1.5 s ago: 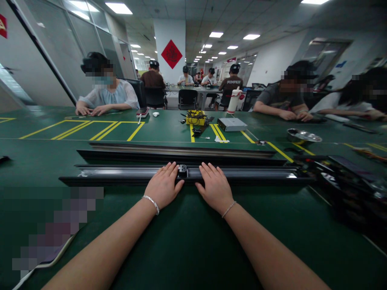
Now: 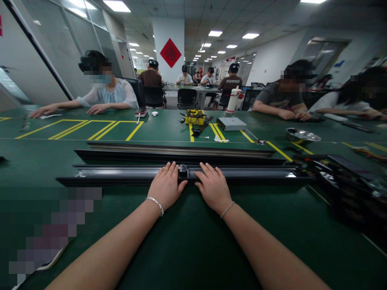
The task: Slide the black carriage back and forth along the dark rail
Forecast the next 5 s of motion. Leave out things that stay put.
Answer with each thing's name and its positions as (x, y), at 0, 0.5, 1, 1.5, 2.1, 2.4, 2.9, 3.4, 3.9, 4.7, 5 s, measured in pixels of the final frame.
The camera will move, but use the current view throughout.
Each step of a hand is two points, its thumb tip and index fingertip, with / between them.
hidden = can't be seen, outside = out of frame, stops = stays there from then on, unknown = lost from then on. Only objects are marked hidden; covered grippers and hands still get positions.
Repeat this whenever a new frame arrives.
right hand: (198, 182)/(195, 173) (197, 181)/(197, 179) (196, 182)/(195, 180) (199, 180)/(200, 175) (203, 178)/(204, 179) stops

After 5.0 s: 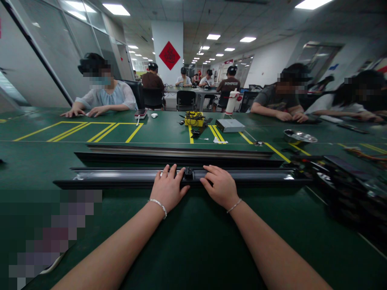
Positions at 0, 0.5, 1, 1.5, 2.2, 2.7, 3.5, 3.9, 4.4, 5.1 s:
right hand: (202, 179)/(203, 181) (202, 179)/(203, 181) (202, 179)/(204, 181) (203, 182)/(205, 181) (209, 184)/(209, 177) (209, 184)/(210, 179) unknown

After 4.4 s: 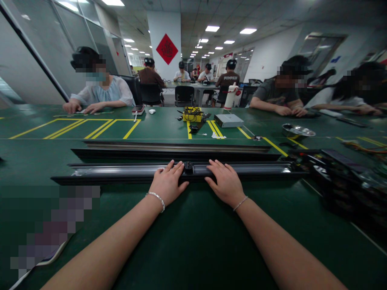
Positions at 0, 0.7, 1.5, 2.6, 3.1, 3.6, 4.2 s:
small black carriage: (189, 168) (191, 168) (192, 168) (192, 167) (195, 167) (197, 167) (198, 167)

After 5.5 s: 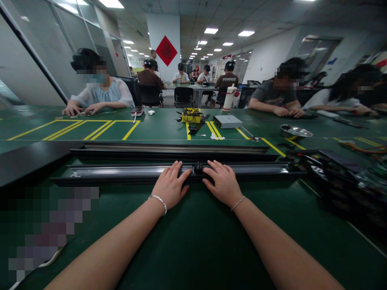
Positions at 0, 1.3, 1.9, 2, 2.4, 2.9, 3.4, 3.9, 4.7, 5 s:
small black carriage: (198, 168) (200, 168) (200, 167) (201, 168) (201, 168) (203, 168) (204, 168) (205, 168) stops
left hand: (187, 186)/(190, 170) (188, 186)/(193, 170) (195, 186)/(197, 172) (195, 186)/(197, 172) (195, 187)/(197, 172) (195, 186)/(197, 171) (195, 186)/(198, 171) (195, 186)/(200, 170) stops

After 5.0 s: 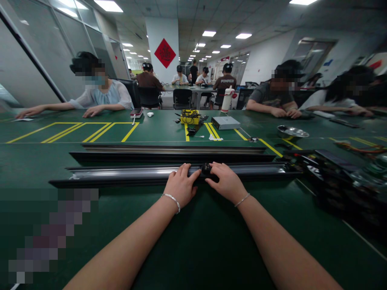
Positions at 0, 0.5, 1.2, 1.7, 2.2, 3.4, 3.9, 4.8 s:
left hand: (195, 187)/(200, 171) (201, 187)/(200, 173) (202, 187)/(203, 174) (202, 186)/(205, 172) (203, 186)/(206, 173) (205, 185)/(208, 172) stops
right hand: (208, 180)/(208, 175) (213, 181)/(209, 174) (217, 185)/(211, 173) (217, 184)/(213, 173) (218, 184)/(213, 173) (219, 182)/(214, 172) (220, 182)/(215, 169) (220, 181)/(216, 168)

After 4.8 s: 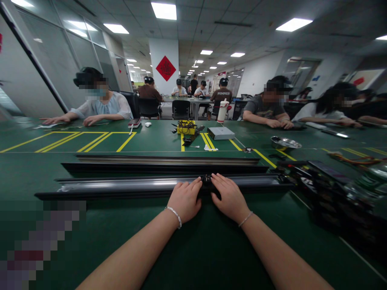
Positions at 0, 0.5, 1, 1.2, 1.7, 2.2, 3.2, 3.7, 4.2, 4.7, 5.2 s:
left hand: (199, 200)/(202, 184) (201, 199)/(205, 183) (203, 197)/(205, 183) (207, 192)/(206, 188) (207, 192)/(205, 186) (206, 192)/(205, 185) (199, 193)/(201, 186) stops

